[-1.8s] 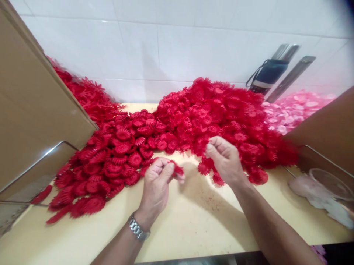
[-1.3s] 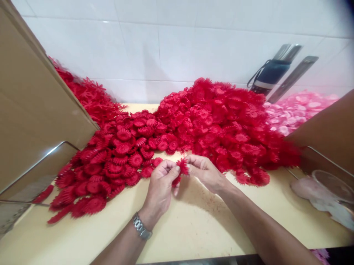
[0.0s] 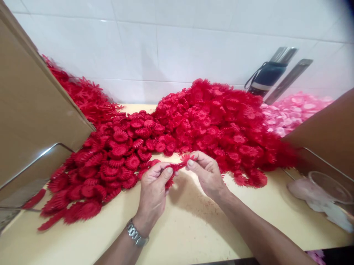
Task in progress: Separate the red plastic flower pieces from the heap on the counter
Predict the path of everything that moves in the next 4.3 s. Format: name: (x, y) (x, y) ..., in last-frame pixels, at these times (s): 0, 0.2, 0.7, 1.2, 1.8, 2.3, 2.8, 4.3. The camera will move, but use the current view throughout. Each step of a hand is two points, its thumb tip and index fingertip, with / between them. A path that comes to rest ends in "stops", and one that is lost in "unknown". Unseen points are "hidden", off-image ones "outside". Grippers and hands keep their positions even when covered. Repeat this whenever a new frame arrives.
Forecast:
red plastic flower stack: (171, 172) (171, 171) (170, 171) (171, 171) (173, 170) (177, 170) (176, 176) (181, 169)
left hand: (175, 168)/(174, 170) (173, 167)/(172, 167) (171, 165)/(171, 167) (171, 166)/(171, 169) (174, 167)/(175, 165) (175, 168)/(178, 163) (180, 171)/(176, 174) (185, 160)/(182, 164)
right hand: (187, 162)/(189, 164) (188, 160)/(189, 162) (188, 158)/(183, 161) (180, 167)/(181, 166) (186, 162)/(183, 166) (182, 164)/(186, 171) (180, 167)/(187, 178) (203, 153)/(203, 157)

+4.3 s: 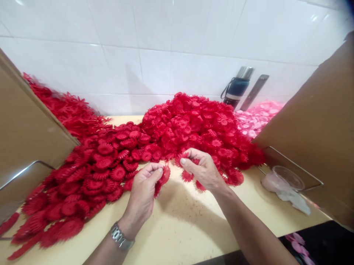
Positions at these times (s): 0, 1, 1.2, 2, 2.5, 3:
left hand: (167, 168)/(164, 171) (190, 147)/(190, 149) (210, 132)/(212, 131) (147, 180)/(151, 185) (149, 190)/(154, 196) (153, 195)/(159, 202)
right hand: (180, 160)/(182, 163) (208, 140)/(210, 149) (218, 133)/(217, 130) (159, 151)/(161, 151) (172, 139)/(171, 139) (168, 144)/(170, 146)

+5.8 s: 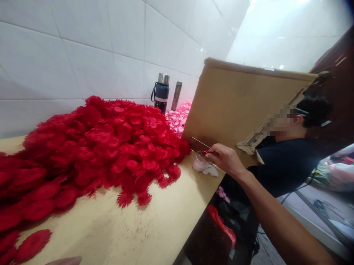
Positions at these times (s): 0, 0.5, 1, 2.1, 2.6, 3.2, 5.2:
red plastic flower stack: (206, 153) (204, 154) (169, 172) hidden hidden hidden hidden
right hand: (208, 154)/(208, 156) (208, 152)/(210, 155) (167, 169)/(170, 174) (44, 232)/(35, 204) (72, 202)/(71, 176) (55, 236)/(56, 195) outside/(34, 214)

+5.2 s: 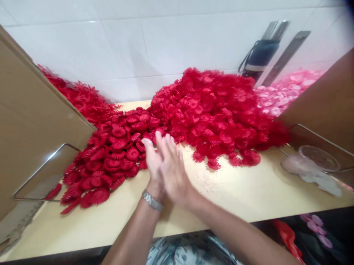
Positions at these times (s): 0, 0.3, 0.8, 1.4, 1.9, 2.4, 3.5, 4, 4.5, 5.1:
red plastic flower stack: hidden (173, 157) (169, 161) (168, 168) (171, 172) (169, 173) (172, 176) (178, 174) (183, 176) (178, 178)
left hand: (147, 141)/(167, 131) (169, 149)/(173, 147) (166, 152)/(169, 151) (174, 165)/(175, 163) (176, 165)/(178, 169) (180, 169)/(176, 177) (181, 180)/(173, 153) (185, 178)/(184, 171) (180, 175)/(179, 175) (181, 180)/(180, 175)
right hand: (162, 156)/(162, 134) (177, 129)/(168, 120) (174, 164)/(171, 165) (181, 167)/(172, 166) (182, 165)/(177, 164) (183, 169)/(177, 166) (175, 188)/(168, 178) (182, 173)/(183, 175) (183, 182)/(178, 172) (185, 175)/(183, 181)

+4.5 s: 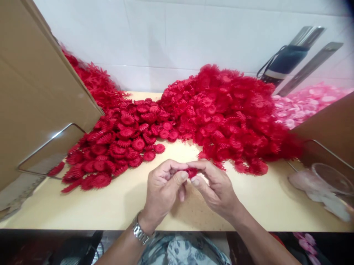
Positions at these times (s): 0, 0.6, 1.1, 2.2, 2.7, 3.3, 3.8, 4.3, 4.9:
red plastic flower stack: (191, 173) (186, 174) (189, 170) hidden hidden hidden hidden hidden (177, 152)
left hand: (189, 172)/(187, 171) (190, 177)/(188, 172) (185, 169)/(183, 161) (144, 119)/(166, 104) (144, 122)/(162, 113) (151, 125)/(166, 115) (152, 129)/(166, 118) unknown
right hand: (191, 179)/(187, 169) (194, 173)/(190, 178) (190, 173)/(189, 172) (159, 125)/(166, 105) unknown

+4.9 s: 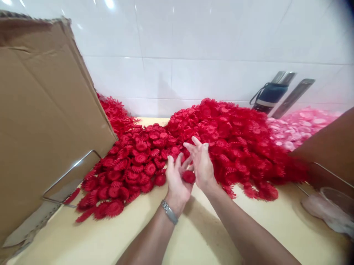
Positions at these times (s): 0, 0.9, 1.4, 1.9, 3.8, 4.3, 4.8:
left hand: (174, 155)/(186, 151) (177, 135)/(175, 129) (161, 145)/(166, 140) (157, 149)/(161, 140) (159, 203)/(165, 192) (166, 212)/(170, 200) (182, 216)/(183, 198)
right hand: (202, 145)/(191, 137) (194, 171)/(189, 163) (163, 159)/(164, 144) (166, 157)/(164, 151) (182, 163)/(177, 167) (180, 185)/(174, 179) (182, 166)/(175, 162)

